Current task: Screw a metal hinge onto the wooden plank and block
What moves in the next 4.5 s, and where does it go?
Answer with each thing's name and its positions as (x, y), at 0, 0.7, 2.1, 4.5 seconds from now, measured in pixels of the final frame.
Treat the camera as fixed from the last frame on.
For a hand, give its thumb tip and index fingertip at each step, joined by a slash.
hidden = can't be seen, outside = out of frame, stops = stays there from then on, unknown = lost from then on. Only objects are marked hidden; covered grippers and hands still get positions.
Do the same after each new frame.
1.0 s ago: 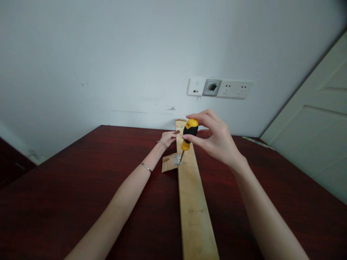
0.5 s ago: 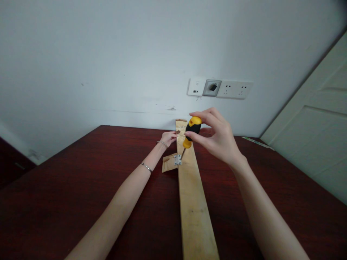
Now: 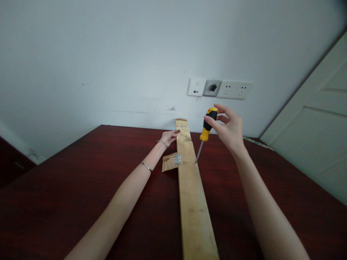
yellow and black screwdriver: (205, 132) (207, 154) (202, 160) (210, 170)
right hand: (207, 118)/(212, 105) (203, 139)/(203, 139) (196, 146)/(198, 144) (193, 148)/(191, 153)

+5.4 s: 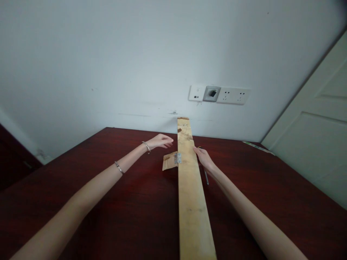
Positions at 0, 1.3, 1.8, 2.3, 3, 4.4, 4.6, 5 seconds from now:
wooden plank with hinged block: (190, 183) (189, 182) (189, 183) (188, 173) (189, 175) (190, 178) stops
left hand: (173, 142)/(173, 142) (168, 155)/(169, 148) (184, 141)/(183, 142) (181, 138)/(180, 136) (182, 138)/(181, 138) (184, 154)/(186, 130) (190, 159)/(193, 135) (189, 166)/(197, 146)
right hand: (192, 147)/(189, 152) (191, 147)/(188, 151) (190, 147)/(188, 152) (195, 167)/(207, 153) (188, 210)/(201, 183) (190, 213)/(204, 195) (190, 213)/(201, 199) (189, 214)/(199, 203)

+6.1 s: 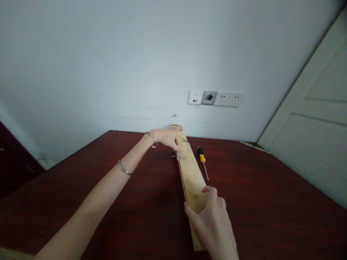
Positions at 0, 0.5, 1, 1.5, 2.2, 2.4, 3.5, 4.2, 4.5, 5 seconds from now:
wooden plank with hinged block: (191, 173) (195, 174) (207, 184) (286, 200) (279, 191) (279, 190) (269, 180) (267, 178) (265, 178) (243, 155)
left hand: (178, 150)/(186, 133) (166, 163)/(173, 143) (168, 154)/(173, 136) (178, 155)/(181, 138) (183, 159)/(184, 144) (182, 159)/(183, 145) (187, 157)/(186, 143) (185, 158)/(184, 145) (186, 155)/(185, 143) (185, 147)/(181, 143)
right hand: (192, 200)/(202, 193) (196, 198)/(207, 192) (211, 205)/(226, 199) (289, 229)/(310, 229) (284, 215)/(302, 215) (283, 214)/(301, 214) (279, 217)/(294, 213) (279, 217)/(293, 212) (278, 217)/(292, 210) (243, 183)/(244, 177)

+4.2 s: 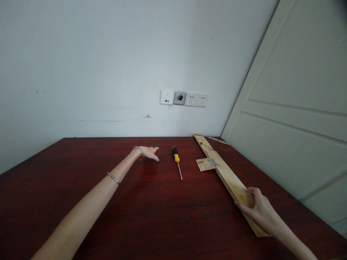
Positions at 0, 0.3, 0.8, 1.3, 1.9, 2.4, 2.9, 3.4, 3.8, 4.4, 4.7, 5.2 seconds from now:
yellow and black screwdriver: (177, 158) (177, 158) (177, 158) (176, 157) (194, 143) hidden hidden hidden (195, 145) stops
left hand: (159, 161)/(159, 147) (161, 158)/(160, 145) (160, 149)/(156, 146) (160, 153)/(154, 148) stops
right hand: (237, 200)/(246, 193) (236, 200)/(245, 191) (211, 177)/(211, 171) (174, 158)/(180, 156) (192, 141)/(194, 139) unknown

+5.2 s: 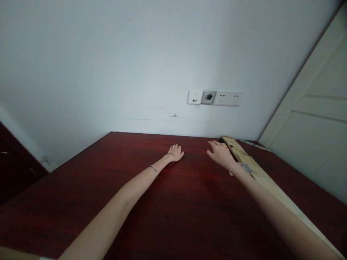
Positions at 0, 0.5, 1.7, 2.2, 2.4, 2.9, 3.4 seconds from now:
wooden plank with hinged block: (260, 176) (260, 176) (265, 181) (208, 179) (193, 179) (186, 178) (186, 178)
left hand: (184, 152)/(180, 148) (221, 165)/(217, 155) (231, 172)/(232, 159) (181, 171)/(187, 159) (168, 171)/(174, 161) (163, 170)/(171, 162) (163, 171)/(171, 162)
right hand: (209, 151)/(209, 143) (274, 204)/(284, 188) (270, 206)/(287, 197) (208, 203)/(221, 194) (191, 202)/(204, 193) (182, 200)/(194, 194) (182, 200)/(194, 194)

